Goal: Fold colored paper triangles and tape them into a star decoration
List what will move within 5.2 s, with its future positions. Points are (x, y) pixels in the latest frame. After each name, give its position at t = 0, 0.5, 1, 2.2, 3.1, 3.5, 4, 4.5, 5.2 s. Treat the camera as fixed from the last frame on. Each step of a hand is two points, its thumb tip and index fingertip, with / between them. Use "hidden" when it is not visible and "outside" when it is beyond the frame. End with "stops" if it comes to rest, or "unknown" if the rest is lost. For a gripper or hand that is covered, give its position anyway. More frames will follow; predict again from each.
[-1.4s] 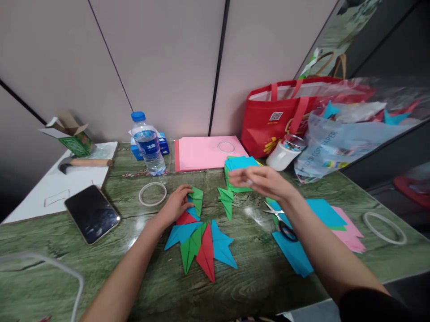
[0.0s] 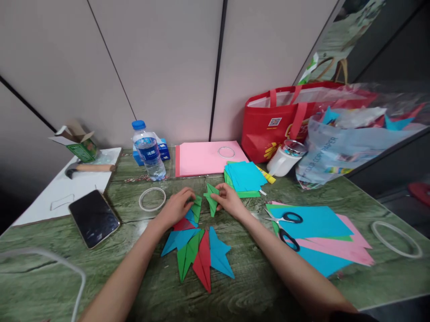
green folded paper star point: (212, 199) (208, 201) (207, 202) (207, 203) stops
left hand: (191, 203)/(195, 201) (193, 199)/(198, 200) (195, 198)/(198, 198) stops
right hand: (210, 195)/(215, 190) (206, 199)/(211, 195) (205, 198)/(214, 200) (209, 202)/(213, 201) (208, 204)/(213, 203) (208, 205)/(213, 203) (206, 205)/(213, 205) stops

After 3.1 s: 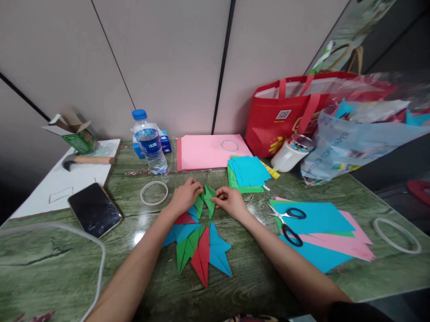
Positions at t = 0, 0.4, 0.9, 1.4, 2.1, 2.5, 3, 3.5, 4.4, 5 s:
right hand: (211, 199)/(216, 198) (211, 199)/(216, 198) (209, 200)/(216, 200) (211, 200)/(217, 200) (210, 201)/(217, 201) (210, 203)/(218, 203) (208, 204)/(217, 204) (211, 204)/(214, 199) (217, 211)/(212, 209) (216, 213)/(209, 211)

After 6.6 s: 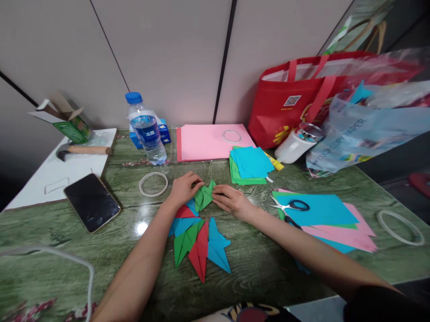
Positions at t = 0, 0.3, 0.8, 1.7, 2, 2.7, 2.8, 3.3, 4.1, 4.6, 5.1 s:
right hand: (215, 201)/(211, 199) (214, 201)/(212, 199) (215, 200)/(212, 200) (214, 202)/(209, 200) (214, 202)/(207, 199) (209, 204)/(207, 202) (209, 203)/(206, 201) (207, 205)/(204, 201) (214, 208)/(205, 202) stops

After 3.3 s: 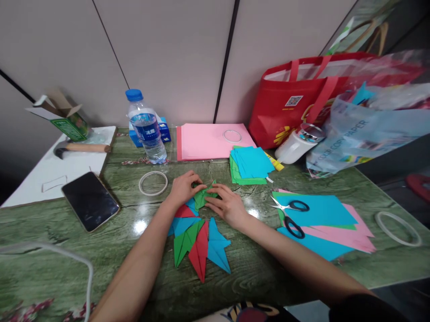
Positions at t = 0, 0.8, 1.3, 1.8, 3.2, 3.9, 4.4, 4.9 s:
green folded paper star point: (198, 197) (199, 196) (199, 197) (198, 197) (197, 197) (199, 190) (199, 188) (200, 193)
left hand: (206, 186)/(201, 185) (205, 184)/(201, 186) (204, 184)/(201, 185) (206, 187)/(201, 186) (199, 184)/(202, 186) (200, 203)/(203, 195) (201, 205)/(207, 199) (199, 201)/(206, 193)

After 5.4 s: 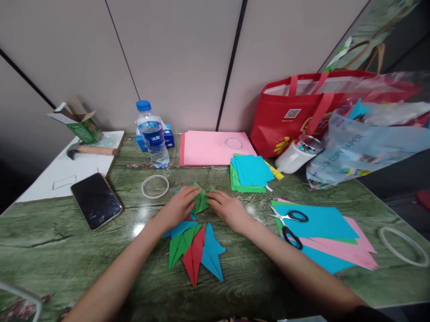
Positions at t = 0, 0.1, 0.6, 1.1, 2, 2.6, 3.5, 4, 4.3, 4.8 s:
right hand: (212, 207)/(205, 204) (213, 207)/(205, 204) (212, 206)/(207, 201) (209, 194)/(215, 186) (210, 197)/(208, 194) stops

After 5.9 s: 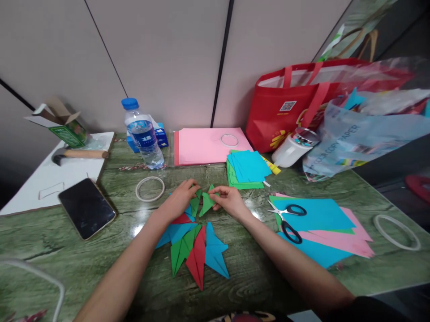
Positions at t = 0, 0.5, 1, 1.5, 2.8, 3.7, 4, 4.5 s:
left hand: (194, 194)/(203, 191) (194, 194)/(199, 191) (193, 191)/(196, 195) (194, 193)/(199, 194) (192, 195)/(196, 200) (193, 192)/(197, 195) stops
right hand: (208, 196)/(210, 196) (212, 193)/(213, 184) (209, 198)/(208, 200) (210, 196)/(210, 200) (210, 199)/(212, 199) (211, 192)/(210, 194) (207, 194)/(212, 197) (204, 198)/(210, 200)

